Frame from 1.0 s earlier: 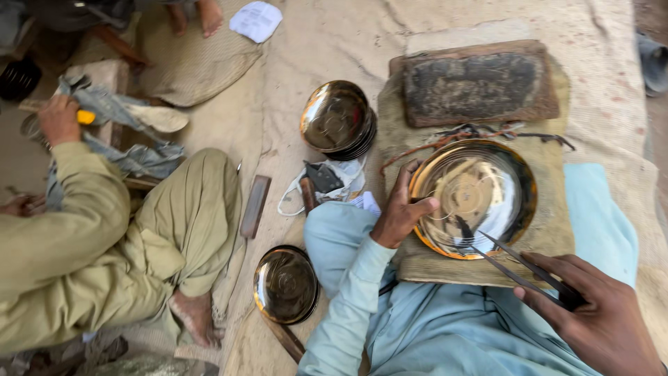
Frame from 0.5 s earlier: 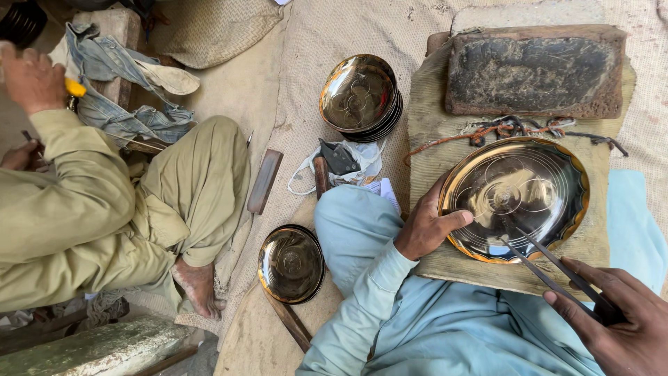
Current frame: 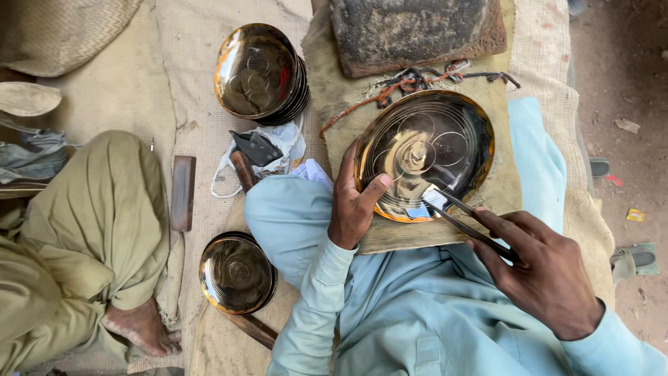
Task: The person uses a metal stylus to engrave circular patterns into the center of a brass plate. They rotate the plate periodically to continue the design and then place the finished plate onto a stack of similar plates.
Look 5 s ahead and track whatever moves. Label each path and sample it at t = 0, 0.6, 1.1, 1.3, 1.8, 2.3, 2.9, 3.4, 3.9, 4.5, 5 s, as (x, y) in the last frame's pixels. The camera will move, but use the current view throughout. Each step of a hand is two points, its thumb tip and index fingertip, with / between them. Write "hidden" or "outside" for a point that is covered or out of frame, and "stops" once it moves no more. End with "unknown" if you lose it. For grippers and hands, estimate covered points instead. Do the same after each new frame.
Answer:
metal divider compass stylus: (475, 225) (477, 225) (446, 191) (452, 192) (465, 196) (460, 197) (430, 174) (442, 180) (454, 186) (451, 188) (474, 198)
left hand: (386, 177)/(368, 137) (388, 178)/(368, 137) (394, 181)/(367, 136) (392, 180)/(369, 138) (394, 181)/(368, 138) (394, 186)/(365, 138) (392, 192)/(367, 132) stops
right hand: (471, 246)/(476, 209) (476, 247)/(475, 211) (482, 212)/(466, 191) (472, 210)/(472, 196) (466, 214)/(471, 188) (474, 223)/(460, 187) (449, 203)/(445, 184) (440, 223)/(443, 211) (485, 209)/(460, 194) (463, 202)/(478, 202) (442, 182)/(451, 180)

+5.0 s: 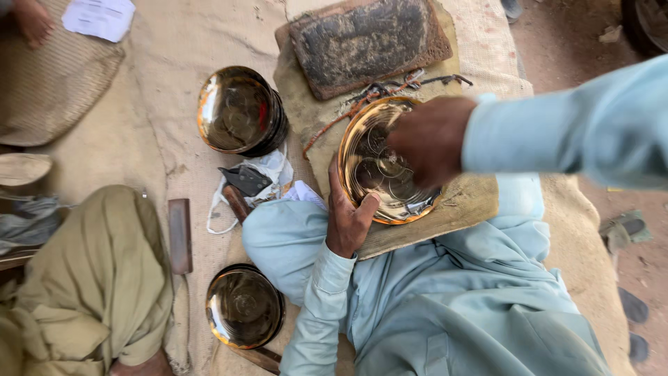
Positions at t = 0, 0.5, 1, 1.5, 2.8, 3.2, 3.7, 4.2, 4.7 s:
round brass plate: (388, 162) (264, 148) (236, 102) stops
round brass plate: (242, 307) (242, 307) (242, 307) (231, 299) (376, 173) (401, 162) (395, 160) stops
metal divider compass stylus: (448, 186) (473, 191) (451, 205) (438, 180) (482, 181) (465, 212) (452, 212) (455, 210) (441, 203)
left hand: (373, 195)/(348, 146) (250, 177)/(222, 164) (212, 256)/(172, 265) (230, 321)/(226, 331) (335, 179)/(349, 171) (371, 185)/(352, 154) (368, 183)/(345, 155) stops
right hand: (417, 176)/(425, 173) (455, 213)/(456, 186) (445, 218)/(448, 204) (445, 191)/(441, 177) (483, 203)/(486, 173) (464, 233)/(463, 202) (465, 233)/(450, 201) (465, 232)/(452, 201) (462, 220)/(441, 194)

